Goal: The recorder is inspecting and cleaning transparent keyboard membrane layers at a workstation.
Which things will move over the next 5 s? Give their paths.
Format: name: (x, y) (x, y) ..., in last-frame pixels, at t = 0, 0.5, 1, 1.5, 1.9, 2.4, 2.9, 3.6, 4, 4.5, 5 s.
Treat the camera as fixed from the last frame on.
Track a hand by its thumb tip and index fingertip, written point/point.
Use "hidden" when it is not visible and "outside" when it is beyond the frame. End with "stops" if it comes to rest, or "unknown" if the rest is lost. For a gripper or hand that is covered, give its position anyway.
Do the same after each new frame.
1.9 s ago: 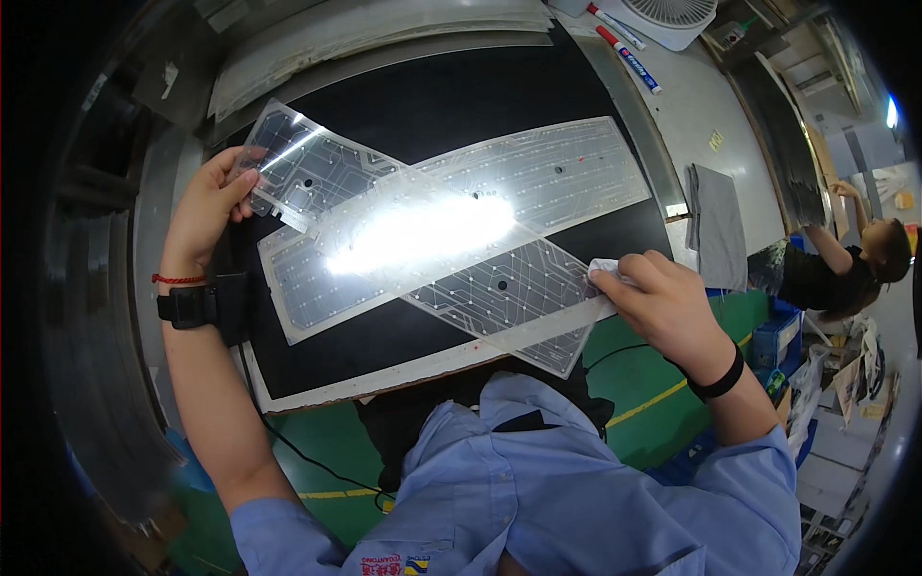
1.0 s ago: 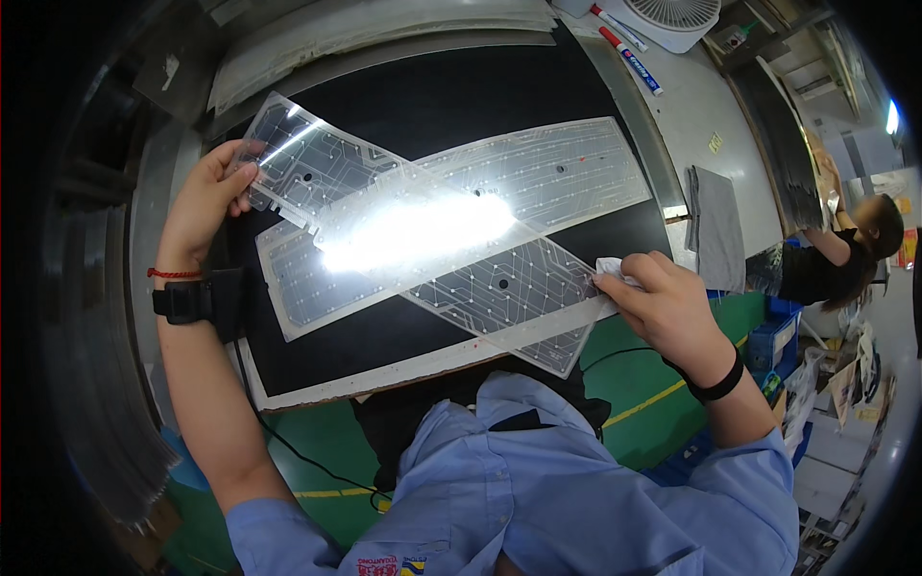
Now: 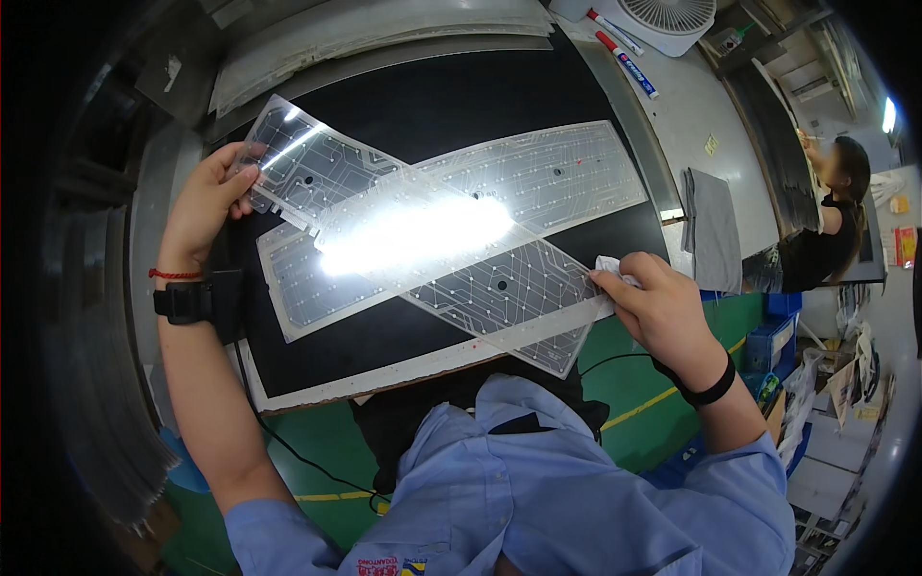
transparent keyboard membrane sheet: (425, 236) (362, 42) (379, 29) stops
white wiping cloth: (608, 266) (635, 256) (628, 253) (637, 208) (592, 161) (591, 167) (589, 166) (622, 182) (676, 176) hidden hidden
transparent keyboard membrane sheet: (455, 222) (455, 222) (455, 222) (455, 222) (455, 222) (455, 222) (455, 222) (455, 222) (455, 222) (427, 204) (393, 149)
left hand: (256, 168)/(264, 153) (207, 133)/(218, 117) (214, 124)/(210, 119) (332, 217)/(335, 139) (377, 292)/(399, 203) (380, 291)/(400, 205) (380, 293)/(399, 206) (377, 292)/(397, 201) (291, 269)/(280, 191) (280, 240)/(260, 204) (251, 155)/(246, 148)
right hand: (621, 301)/(602, 276) (653, 251)/(648, 215) (642, 250)/(634, 219) (646, 210)/(628, 182) (609, 186)/(590, 169) (614, 194)/(592, 172) (624, 198)/(596, 175) (645, 194)/(628, 174) (677, 185)/(686, 134) (614, 190)/(596, 120) (585, 138)/(578, 95)

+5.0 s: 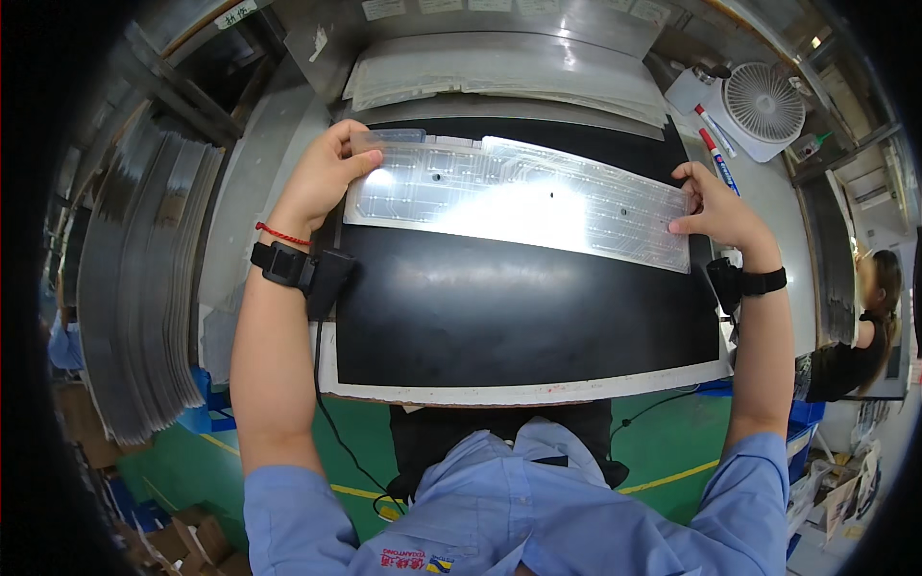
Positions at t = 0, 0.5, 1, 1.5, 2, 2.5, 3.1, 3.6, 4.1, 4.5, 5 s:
transparent keyboard membrane sheet: (521, 197) (529, 163) (541, 176) (551, 230) stops
transparent keyboard membrane sheet: hidden hidden (534, 178) (533, 179) (539, 176) (527, 193) (531, 206) (535, 191) (545, 166) (535, 145) (546, 135)
left hand: (381, 154)/(377, 146) (360, 147)/(362, 142) (381, 152)/(384, 134) (381, 145)/(386, 140) (383, 142)/(391, 145) (493, 218)/(507, 173) (517, 259)/(526, 218) (339, 109)/(352, 109) (372, 137)/(384, 140) (363, 121)/(374, 121) (351, 121)/(367, 128)
right hand: (674, 228)/(676, 187) (697, 222)/(685, 209) (680, 215)/(683, 166) (690, 184)/(682, 176) (698, 171)/(688, 164) (681, 178)/(670, 170) (675, 180)/(663, 170) (690, 171)/(682, 163) (696, 166)/(686, 156) (693, 169)/(682, 165) (711, 163)/(701, 163)

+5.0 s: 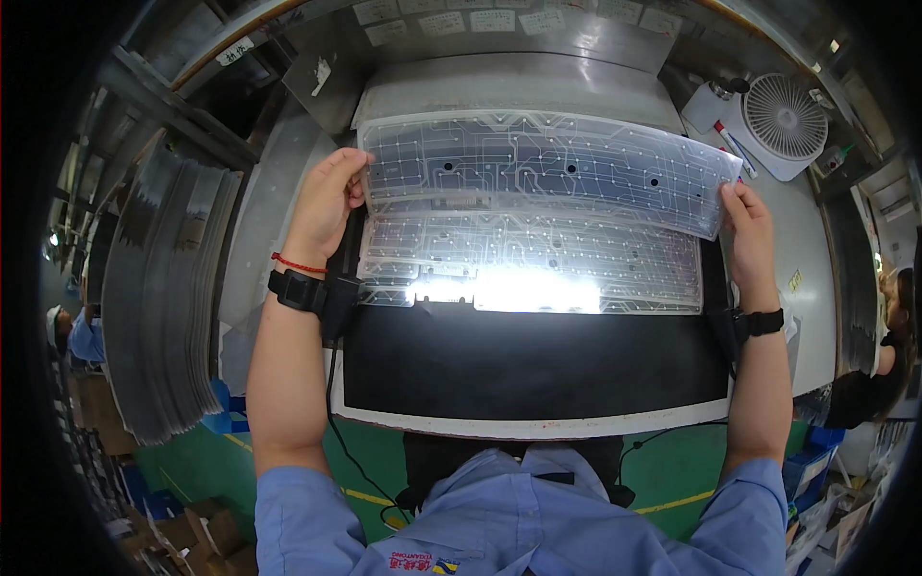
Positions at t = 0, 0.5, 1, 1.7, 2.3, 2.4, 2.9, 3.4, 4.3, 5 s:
transparent keyboard membrane sheet: (550, 164) (547, 220) (546, 228) (564, 173) (556, 169) (549, 184) (552, 189) (552, 178) (553, 185) (559, 189)
left hand: (357, 153)/(373, 159) (411, 188)/(418, 182) (400, 177)/(403, 189) (391, 180)/(401, 176) (376, 167)/(388, 149) (378, 164)/(385, 143) (377, 166)/(388, 167) (370, 158)/(382, 162) (380, 168)/(380, 157) (387, 182)/(383, 162)
right hand: (727, 187)/(717, 186) (710, 198)/(702, 191) (708, 197)/(699, 190) (728, 188)/(720, 182) (730, 198)/(715, 189) (721, 196)/(711, 175) (710, 195)/(703, 196) (717, 192)/(709, 194) (721, 194)/(716, 192) (728, 191)/(722, 186)

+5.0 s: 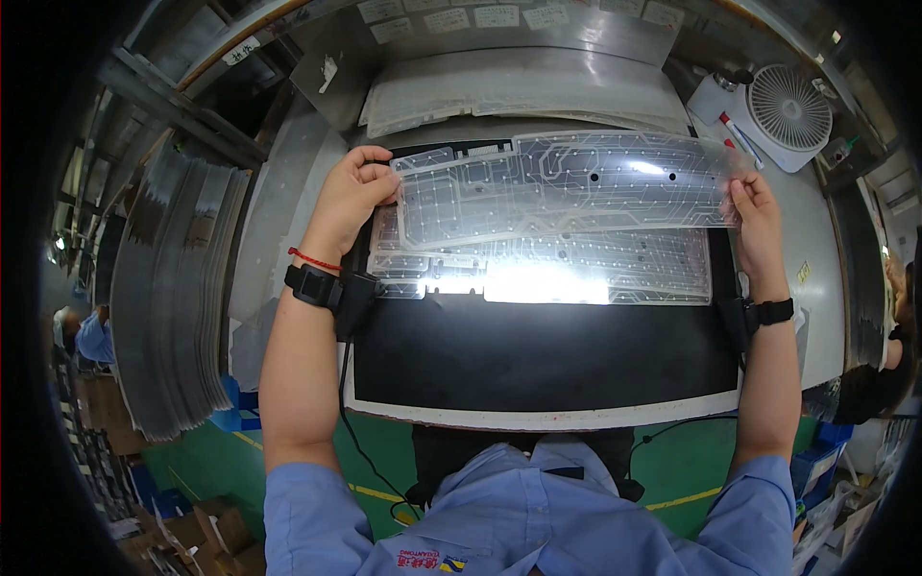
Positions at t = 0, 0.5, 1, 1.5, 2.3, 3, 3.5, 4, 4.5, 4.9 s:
left hand: (396, 177)/(392, 158) (398, 179)/(395, 162) (393, 176)/(392, 158) (397, 178)/(393, 161) (402, 170)/(398, 161) (379, 152)/(402, 154) (404, 165)/(411, 172) (389, 162)/(407, 168) (401, 171)/(408, 180) (401, 166)/(410, 169)

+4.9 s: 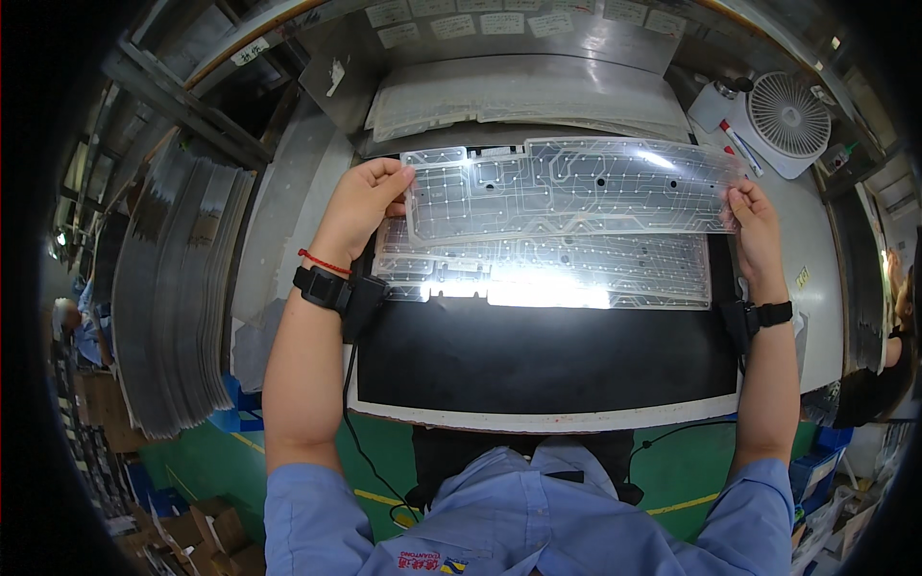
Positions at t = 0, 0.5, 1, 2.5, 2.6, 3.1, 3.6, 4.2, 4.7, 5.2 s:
transparent keyboard membrane sheet: (573, 186) (563, 212) (544, 190) (541, 104) (538, 102) stops
transparent keyboard membrane sheet: (542, 261) (542, 261) (542, 261) (542, 261) (542, 261) (555, 244) (561, 224) (555, 189) (553, 174) (553, 169)
left hand: (406, 170)/(414, 173) (391, 160)/(403, 152) (374, 155)/(380, 151) (367, 137)/(384, 129) (357, 140)/(377, 132) (369, 132)/(377, 123) (377, 145)/(397, 143) (389, 158)/(403, 158) (380, 154)/(397, 154) (378, 155)/(394, 152)
right hand: (732, 190)/(726, 185) (730, 225)/(726, 214) (739, 198)/(732, 186) (699, 214)/(700, 195) (689, 231)/(693, 201) (684, 249)/(689, 216) (704, 214)/(700, 197) (720, 192)/(714, 174) (721, 188)/(711, 193) (721, 190)/(714, 193)

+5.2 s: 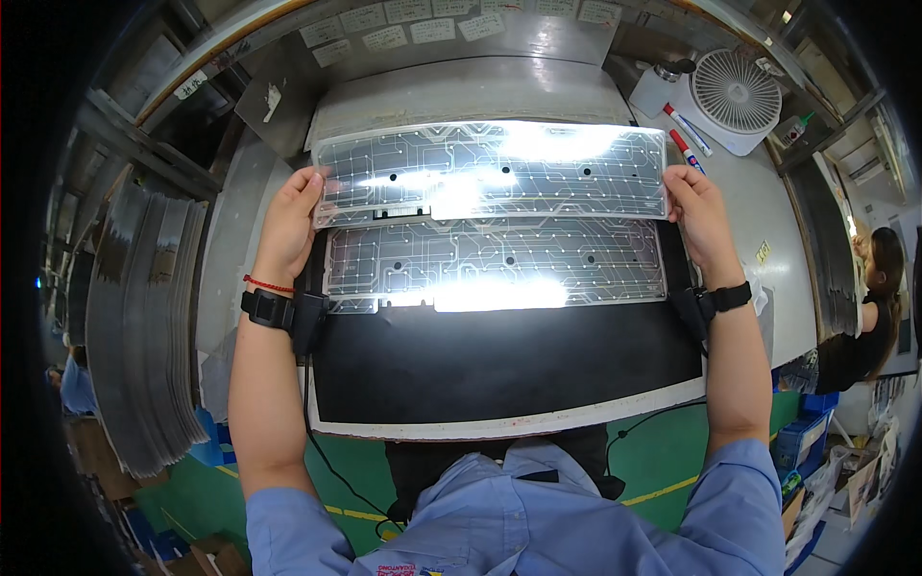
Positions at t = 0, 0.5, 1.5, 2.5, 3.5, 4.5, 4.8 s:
transparent keyboard membrane sheet: (490, 171) (505, 236) (500, 191) (492, 213) (505, 225) (499, 191) (479, 174)
left hand: (317, 175)/(334, 170) (359, 190)/(372, 194) (323, 177)/(339, 175) (324, 178)/(337, 180) (349, 186)/(364, 189) (318, 174)/(334, 173) (316, 172)/(333, 169)
right hand: (668, 174)/(660, 178) (624, 233)/(610, 203) (699, 159)/(674, 158) (656, 185)/(655, 155) (613, 241)/(615, 191) (700, 157)/(667, 164) (680, 164)/(657, 171)

